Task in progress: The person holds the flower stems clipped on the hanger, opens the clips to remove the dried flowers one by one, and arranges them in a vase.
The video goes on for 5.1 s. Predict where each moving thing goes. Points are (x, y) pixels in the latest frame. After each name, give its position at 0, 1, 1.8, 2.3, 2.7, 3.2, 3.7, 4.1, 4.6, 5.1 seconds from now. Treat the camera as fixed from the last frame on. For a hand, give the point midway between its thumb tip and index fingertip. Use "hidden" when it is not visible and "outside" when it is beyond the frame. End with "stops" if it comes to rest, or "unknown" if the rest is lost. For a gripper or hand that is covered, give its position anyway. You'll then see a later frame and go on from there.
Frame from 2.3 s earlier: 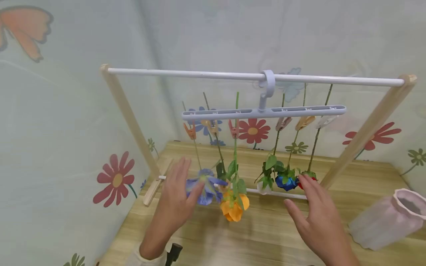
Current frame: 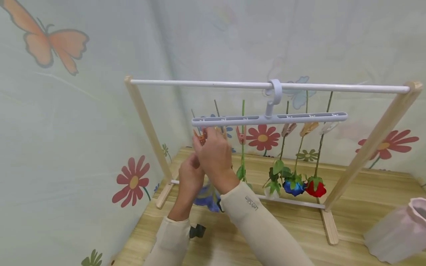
blue iris flower: (208, 194) (208, 195) (197, 185) (191, 189) (171, 183) (190, 187) (196, 187) (201, 183) (229, 167) (301, 144)
left hand: (203, 160) (201, 158) (186, 159) (188, 162) (213, 171) (237, 183) (246, 186) (249, 185) (224, 170) (217, 161)
right hand: (195, 135) (196, 138) (197, 138) (220, 142) (242, 158) (242, 183) (250, 183) (254, 183) (276, 176) (328, 171)

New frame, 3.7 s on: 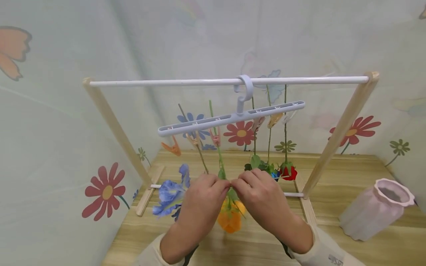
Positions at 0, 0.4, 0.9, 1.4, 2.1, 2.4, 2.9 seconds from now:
blue iris flower: (172, 192) (177, 187) (205, 168) (276, 138) (422, 115) outside outside
left hand: (224, 185) (227, 184) (200, 172) (194, 161) (198, 154) stops
right hand: (228, 182) (232, 182) (254, 172) (302, 163) (397, 154) (414, 162) (408, 173)

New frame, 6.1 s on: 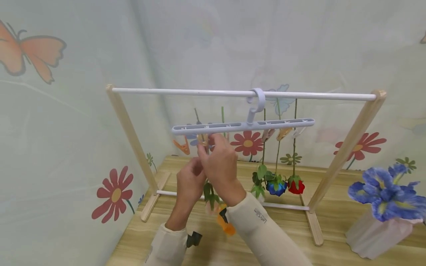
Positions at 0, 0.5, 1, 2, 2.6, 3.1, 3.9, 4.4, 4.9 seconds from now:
peach rose: (210, 192) (209, 192) (210, 194) (206, 201) (202, 206) (200, 197) (183, 186) (187, 177) (188, 180)
left hand: (206, 163) (206, 164) (206, 165) (203, 175) (201, 187) (200, 185) (222, 180) (232, 181) (237, 182)
right hand: (200, 140) (201, 143) (202, 144) (199, 141) (200, 141) (221, 142) (233, 176) (240, 181) (244, 182)

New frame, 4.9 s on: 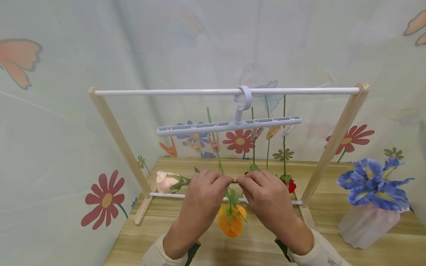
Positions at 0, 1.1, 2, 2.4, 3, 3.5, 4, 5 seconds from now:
peach rose: (177, 182) (326, 117) outside (398, 164) (396, 161) stops
orange rose: (231, 208) (228, 205) (228, 202) (231, 203) (230, 206) (225, 205) (224, 205) (221, 206)
left hand: (227, 181) (213, 166) (217, 161) (217, 162) (216, 163) (215, 162) stops
right hand: (234, 181) (341, 155) (414, 167) (414, 182) (399, 164) (316, 149) (234, 146) (206, 141)

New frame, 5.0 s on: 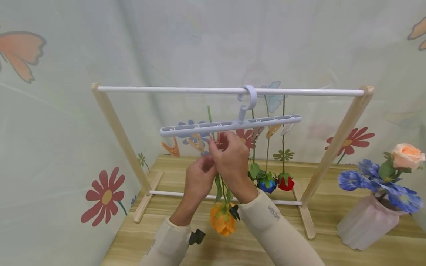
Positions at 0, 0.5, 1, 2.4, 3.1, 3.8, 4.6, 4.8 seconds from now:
orange rose: (223, 205) (223, 203) (214, 212) (174, 198) (179, 188) (196, 173) (364, 118) (406, 110)
left hand: (216, 161) (215, 161) (217, 168) (218, 181) (224, 188) (239, 195) (239, 173) (241, 167)
right hand: (210, 139) (210, 139) (207, 140) (224, 175) (230, 188) (248, 185) (347, 172) (381, 173)

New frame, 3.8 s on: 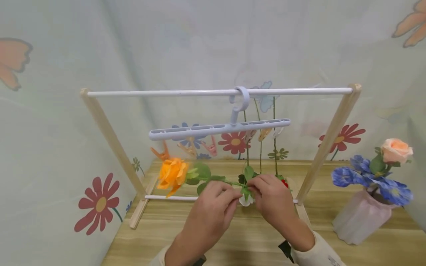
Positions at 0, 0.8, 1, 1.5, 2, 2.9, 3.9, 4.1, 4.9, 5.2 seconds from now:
orange rose: (190, 176) (353, 116) (391, 107) (418, 141) (423, 151) (406, 170) stops
white rose: (246, 188) (246, 188) (246, 188) (246, 188) (247, 186) (246, 191) (250, 200) (250, 201) (254, 205) (255, 206)
left hand: (235, 196) (235, 174) (236, 168) (240, 159) (245, 158) (247, 160) (250, 164) (250, 164) stops
right hand: (243, 186) (340, 169) (372, 168) (401, 165) (395, 177) (373, 167) (262, 145) (257, 144) (250, 142) (251, 141)

